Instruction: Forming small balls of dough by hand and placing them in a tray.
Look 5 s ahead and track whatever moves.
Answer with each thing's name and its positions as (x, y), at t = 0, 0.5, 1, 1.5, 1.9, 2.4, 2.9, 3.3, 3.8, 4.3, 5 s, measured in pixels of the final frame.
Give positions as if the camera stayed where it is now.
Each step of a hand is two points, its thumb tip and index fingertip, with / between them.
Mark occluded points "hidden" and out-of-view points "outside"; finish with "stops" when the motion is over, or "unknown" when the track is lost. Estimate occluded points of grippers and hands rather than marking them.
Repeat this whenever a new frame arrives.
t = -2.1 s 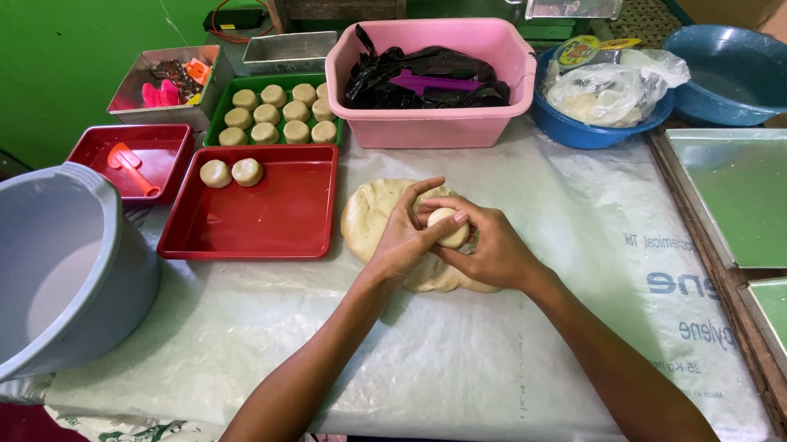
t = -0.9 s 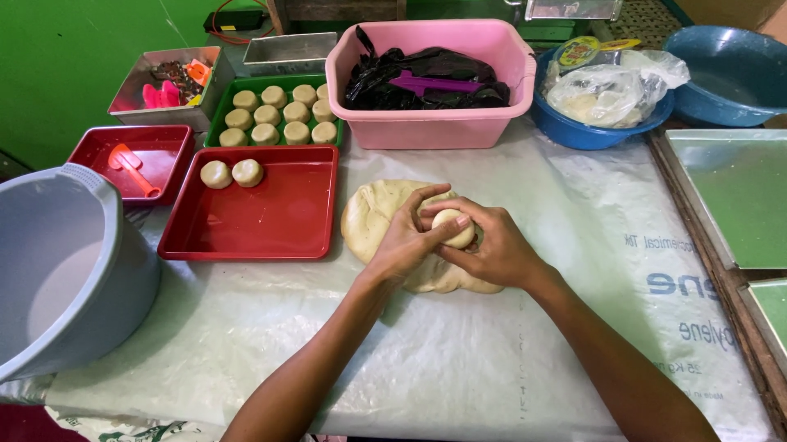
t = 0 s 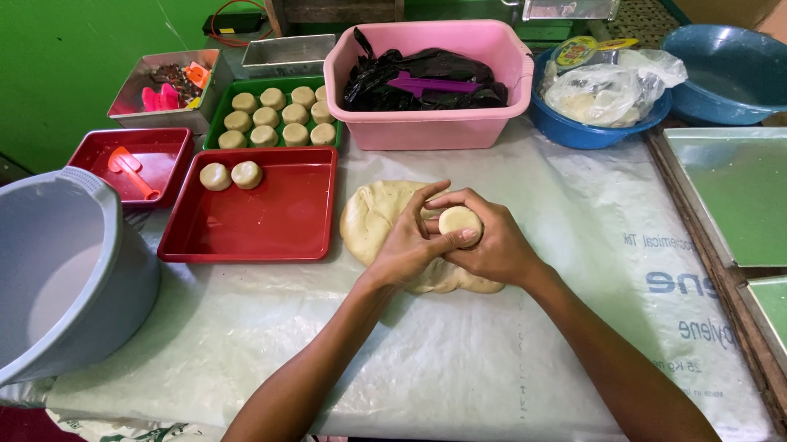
small round dough ball: (460, 226) (459, 227) (458, 226) (461, 231) (464, 229) (447, 213) (453, 218) (431, 191) (442, 197) (434, 205) (453, 218)
left hand: (466, 234)/(444, 182) (450, 215)/(436, 181) (466, 230)/(442, 180) (456, 218)/(436, 181) (471, 233)/(444, 184) (450, 212)/(424, 179) (462, 223)/(436, 184) (421, 189)/(427, 176) (427, 194)/(434, 176) (436, 197)/(437, 192) (464, 221)/(460, 216)
right hand: (435, 250)/(432, 209) (434, 252)/(428, 205) (436, 249)/(433, 212) (434, 245)/(436, 219) (433, 244)/(438, 224) (437, 237)/(443, 198) (438, 228)/(438, 200) (452, 211)/(457, 184) (455, 202)/(453, 229) (445, 221)/(455, 180) (436, 235)/(443, 197)

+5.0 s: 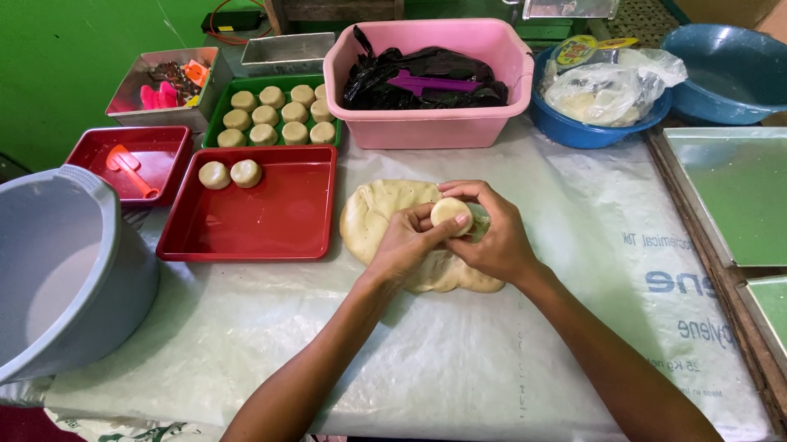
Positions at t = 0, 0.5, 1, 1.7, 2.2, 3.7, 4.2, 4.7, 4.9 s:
left hand: (462, 219)/(458, 214) (463, 222)/(465, 228) (459, 221)/(460, 213) (460, 227)/(455, 211) (467, 226)/(469, 222) (468, 226)/(467, 226) (464, 214)/(462, 225) (457, 216)/(434, 193) (466, 226)/(437, 191)
right hand: (434, 233)/(440, 196) (432, 238)/(437, 215) (433, 237)/(436, 214) (432, 240)/(434, 205) (430, 240)/(438, 215) (426, 243)/(432, 195) (436, 241)/(430, 194) (428, 242)/(429, 205) (430, 237)/(434, 210)

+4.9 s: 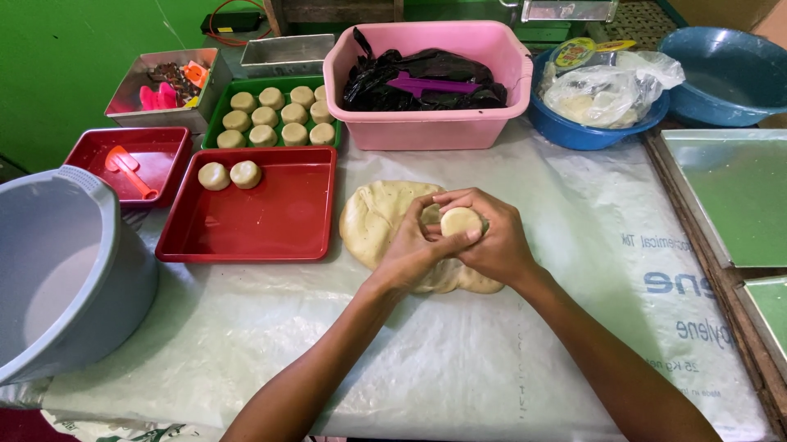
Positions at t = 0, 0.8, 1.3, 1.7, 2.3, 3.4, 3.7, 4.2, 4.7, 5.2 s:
small round dough ball: (461, 225) (451, 222) (450, 229) (460, 232) (460, 221) (447, 222) (438, 220) (436, 226) (433, 227) (437, 232)
left hand: (467, 227)/(438, 192) (456, 213)/(443, 190) (458, 219)/(439, 189) (459, 222)/(440, 190) (458, 220)/(438, 183) (445, 205)/(444, 187) (440, 200)/(450, 192) (478, 247)/(454, 218) (469, 243)/(452, 229) (469, 250)/(457, 238)
right hand: (430, 238)/(435, 211) (432, 240)/(436, 210) (430, 246)/(428, 214) (432, 243)/(429, 212) (439, 244)/(433, 202) (431, 248)/(433, 186) (434, 239)/(436, 196) (462, 226)/(443, 212) (436, 228)/(423, 213) (430, 235)/(418, 217)

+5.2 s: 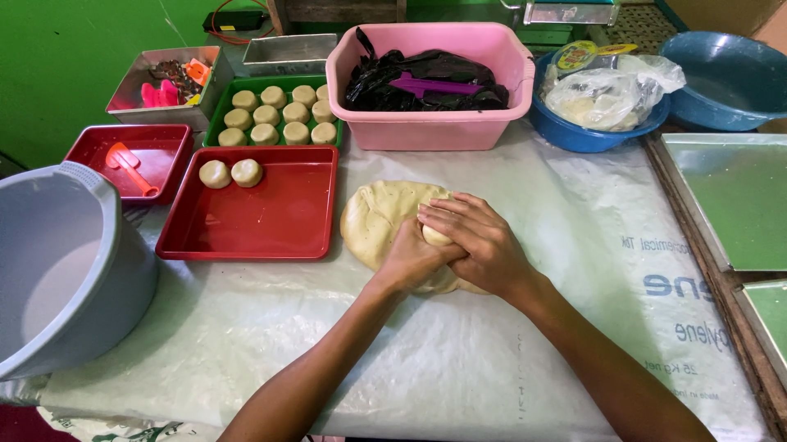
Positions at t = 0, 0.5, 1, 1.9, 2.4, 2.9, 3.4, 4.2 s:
small round dough ball: (438, 232) (437, 229) (428, 223) (427, 224) (427, 223) (428, 222) (450, 221) (468, 230)
left hand: (469, 251)/(458, 238) (470, 247)/(454, 231) (470, 236)/(452, 221) (467, 236)/(450, 221) (466, 237)/(448, 219) (430, 203)/(429, 188) (436, 205)/(429, 183) (470, 237)/(443, 184)
right hand: (431, 235)/(419, 217) (437, 229)/(422, 210) (433, 233)/(423, 204) (430, 236)/(419, 207) (434, 233)/(422, 202) (423, 245)/(436, 186) (429, 237)/(441, 199) (428, 242)/(436, 218)

